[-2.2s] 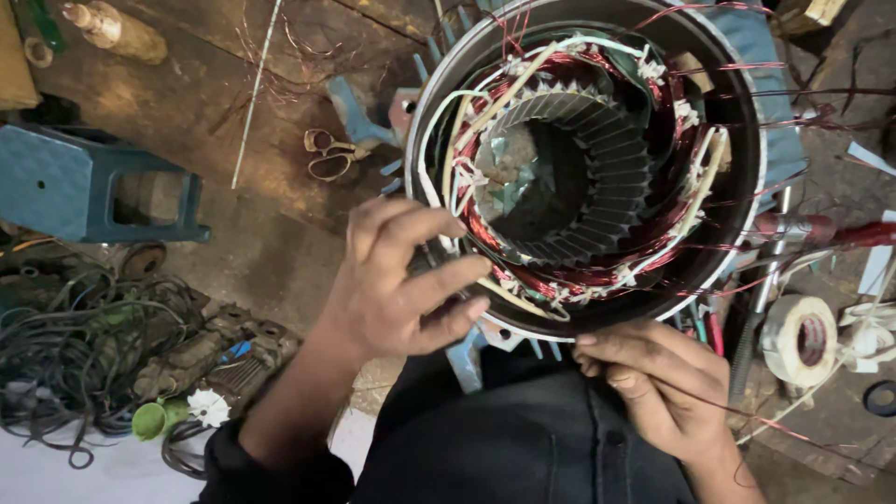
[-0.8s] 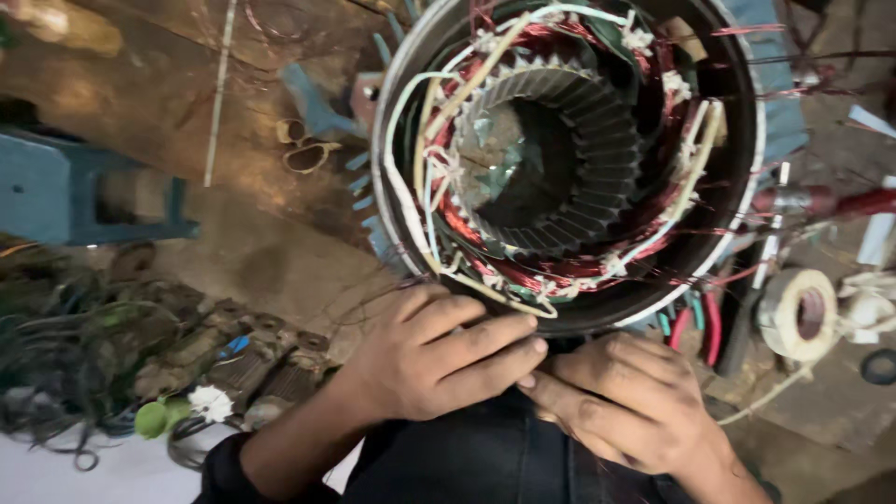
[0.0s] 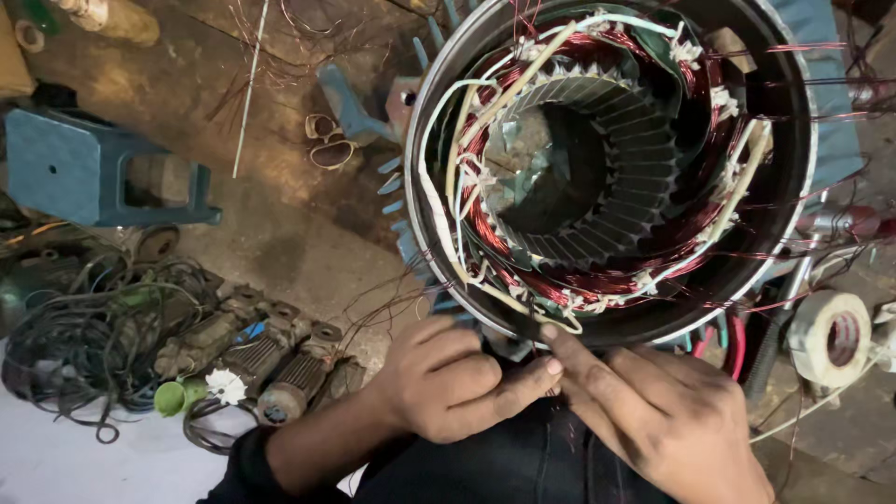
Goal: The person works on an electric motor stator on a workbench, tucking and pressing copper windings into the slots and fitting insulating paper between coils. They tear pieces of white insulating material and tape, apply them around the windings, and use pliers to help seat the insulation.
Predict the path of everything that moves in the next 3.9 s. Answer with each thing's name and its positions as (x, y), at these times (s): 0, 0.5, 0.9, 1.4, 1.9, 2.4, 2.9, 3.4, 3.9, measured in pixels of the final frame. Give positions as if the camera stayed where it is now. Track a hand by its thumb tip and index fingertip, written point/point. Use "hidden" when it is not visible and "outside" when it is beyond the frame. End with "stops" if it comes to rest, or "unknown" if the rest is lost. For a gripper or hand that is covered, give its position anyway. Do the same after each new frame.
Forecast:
copper lead wire strands: (553, 413) (557, 409) (559, 405) (550, 414) (564, 426) (560, 426) (556, 420) (553, 418) (585, 275)
left hand: (534, 379)/(561, 370) (494, 320)/(495, 285) (538, 372)/(553, 351) (531, 365)/(543, 350) (527, 359)/(540, 343) (521, 362)/(537, 339) (523, 359)/(541, 337) (519, 353)/(536, 334) (579, 279)/(578, 255)
right hand: (577, 384)/(560, 335) (553, 396)/(541, 358) (567, 384)/(560, 318) (591, 373)/(589, 308) (640, 353)/(644, 291) (648, 340)/(669, 268) (739, 331)/(768, 281) (763, 299)/(736, 237) (722, 294)/(722, 232)

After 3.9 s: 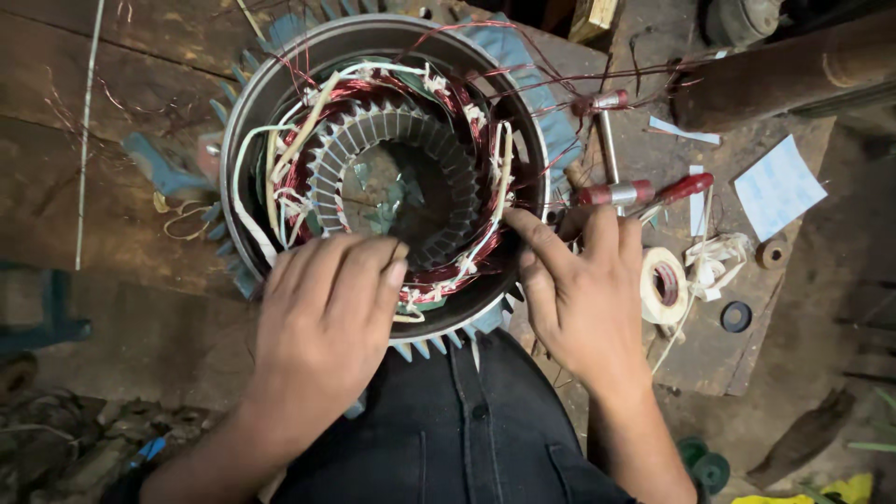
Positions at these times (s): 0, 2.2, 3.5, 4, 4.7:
copper lead wire strands: (403, 266) (479, 151) (597, 187) (603, 202) (457, 237)
left hand: (400, 271)/(392, 250) (481, 141)/(491, 153) (566, 200)/(551, 184) (583, 193)/(555, 172) (433, 234)/(424, 210)
right hand: (528, 260)/(514, 212) (697, 337)/(783, 290) (627, 297)/(652, 274) (585, 246)/(607, 200) (509, 335)/(520, 300)

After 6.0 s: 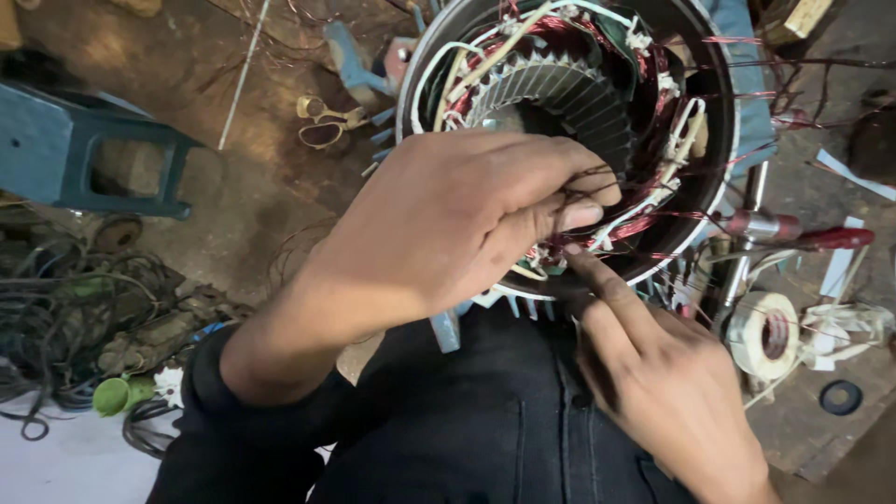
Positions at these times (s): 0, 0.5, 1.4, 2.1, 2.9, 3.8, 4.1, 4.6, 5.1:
copper lead wire strands: (616, 185) (592, 147) (580, 131) (606, 143) (615, 164) (641, 176) (677, 166) (677, 163) (667, 139)
left hand: (563, 218)/(591, 164) (605, 190)/(595, 166) (590, 186)/(602, 158) (605, 182)/(612, 157) (599, 207)/(592, 179) (604, 220)/(625, 174) (636, 206)/(647, 159) (614, 207)/(620, 164) (614, 190)/(631, 151)
right hand: (587, 337)/(589, 306) (581, 334)/(584, 293) (580, 332)/(583, 297) (577, 313)/(578, 290) (626, 341)/(652, 342) (480, 372)/(487, 340) (475, 357)/(474, 321) (458, 354)/(465, 321) (492, 335)/(534, 328)

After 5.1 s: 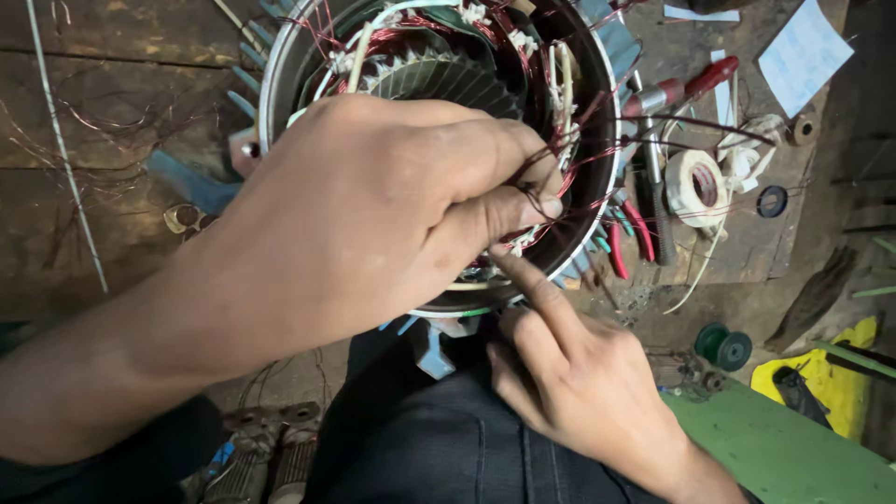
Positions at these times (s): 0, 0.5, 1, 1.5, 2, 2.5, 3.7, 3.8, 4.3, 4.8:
copper lead wire strands: (567, 140) (541, 134) (557, 127) (566, 136) (546, 129) (528, 120) (575, 131) (586, 133) (514, 174) (455, 207)
left hand: (544, 213)/(538, 163) (539, 204)/(545, 160) (535, 205)/(523, 163) (549, 212)/(543, 152) (561, 189)/(547, 152) (543, 197)/(537, 158) (572, 194)/(561, 147) (571, 199)/(561, 137) (451, 249)/(439, 208) (458, 248)/(440, 237)
right hand: (493, 352)/(525, 326) (519, 310)/(557, 285) (549, 292)/(581, 278) (470, 385)/(488, 351) (505, 346)/(529, 329) (530, 285)/(553, 265) (563, 219)/(583, 207) (562, 228)/(586, 214) (559, 257)/(561, 231) (527, 314)/(512, 292)

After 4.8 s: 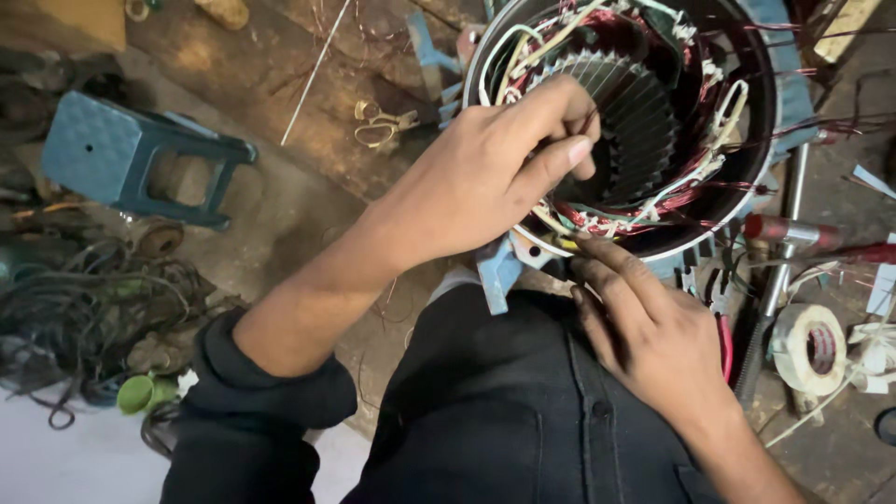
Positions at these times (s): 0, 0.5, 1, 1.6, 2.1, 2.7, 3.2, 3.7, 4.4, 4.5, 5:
copper lead wire strands: (602, 109) (625, 141) (696, 113) (727, 133) (745, 148) (606, 298) (565, 271) (514, 272) (520, 266) (516, 267) (502, 282)
left hand: (583, 147)/(574, 132) (604, 155)/(606, 135) (601, 160)/(615, 139) (602, 162)/(611, 148) (598, 162)/(606, 156) (507, 247)/(531, 205) (533, 262)/(566, 235) (506, 262)/(537, 237) (518, 256)/(547, 232) (521, 257)/(544, 234) (516, 256)/(536, 235)
right hand: (584, 301)/(584, 267) (482, 332)/(489, 275) (474, 304)/(506, 279) (501, 276)/(544, 284) (571, 257)/(599, 259) (646, 323)/(638, 312) (568, 295)/(580, 271) (519, 311)/(544, 219) (542, 288)/(624, 206) stops

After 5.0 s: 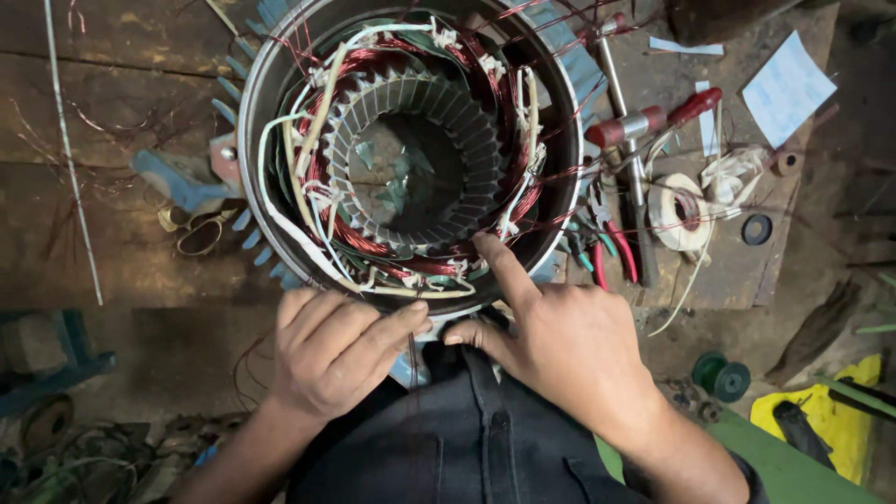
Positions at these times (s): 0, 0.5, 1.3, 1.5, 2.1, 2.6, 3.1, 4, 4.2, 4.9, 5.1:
copper lead wire strands: (414, 367) (408, 360) (443, 287) (444, 280) (412, 336) (499, 274) (539, 246) (537, 308) (486, 324) (532, 337) (551, 335)
cream insulating sleeve: (708, 238) (708, 238) (708, 238) (708, 238) (708, 238) (708, 238) (708, 238) (708, 238) (708, 238) (815, 198) (797, 297)
left hand: (414, 325)/(420, 307) (420, 320)/(414, 300) (437, 289)/(436, 279) (433, 283)/(436, 276) (424, 326)/(450, 354) (295, 384)/(291, 318) (510, 269)/(503, 253) (443, 376)/(427, 363) (407, 359)/(383, 357) (489, 371)/(484, 358) (497, 383)/(517, 355)
right hand: (449, 338)/(483, 225) (497, 273)/(543, 168) (620, 87)/(624, 125) (685, 103)/(666, 139) outside (580, 187)/(569, 144) (591, 239)/(578, 214) (616, 282)/(623, 270) (676, 265)/(679, 259) (797, 238)/(809, 222) (821, 317)/(839, 307)

